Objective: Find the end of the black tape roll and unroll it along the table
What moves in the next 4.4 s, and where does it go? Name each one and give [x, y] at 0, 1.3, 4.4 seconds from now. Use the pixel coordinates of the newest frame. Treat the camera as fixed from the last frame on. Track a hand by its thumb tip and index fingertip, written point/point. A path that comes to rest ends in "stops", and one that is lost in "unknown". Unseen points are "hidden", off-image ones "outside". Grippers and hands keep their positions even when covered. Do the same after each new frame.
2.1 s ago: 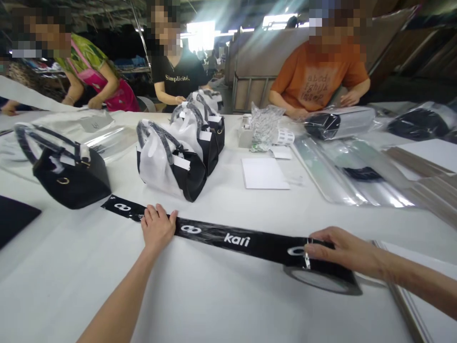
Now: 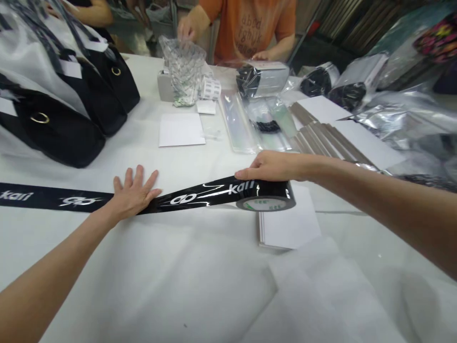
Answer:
black kari tape roll: [266, 194] [275, 201] hidden
left hand: [157, 188]/[155, 172] [189, 211]/[180, 198] [151, 186]/[133, 175]
right hand: [235, 176]/[253, 184] [247, 180]/[270, 192] unknown

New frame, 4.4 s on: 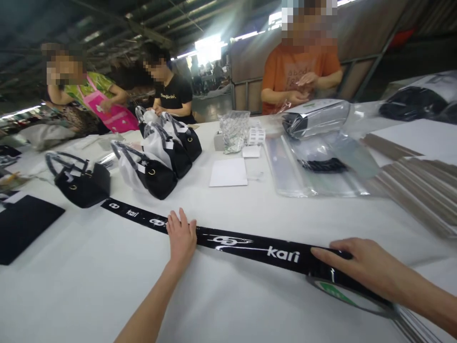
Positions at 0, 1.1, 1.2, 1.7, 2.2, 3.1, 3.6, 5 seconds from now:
black kari tape roll: hidden [412, 309] [419, 316] [409, 317] [418, 324] [418, 324] [418, 324] outside
left hand: [196, 221]/[186, 210] [234, 236]/[222, 217] [253, 238]/[240, 217] [281, 245]/[266, 221] [322, 276]/[324, 247] [325, 278]/[326, 250] [328, 278]/[327, 244] [344, 265]/[322, 242]

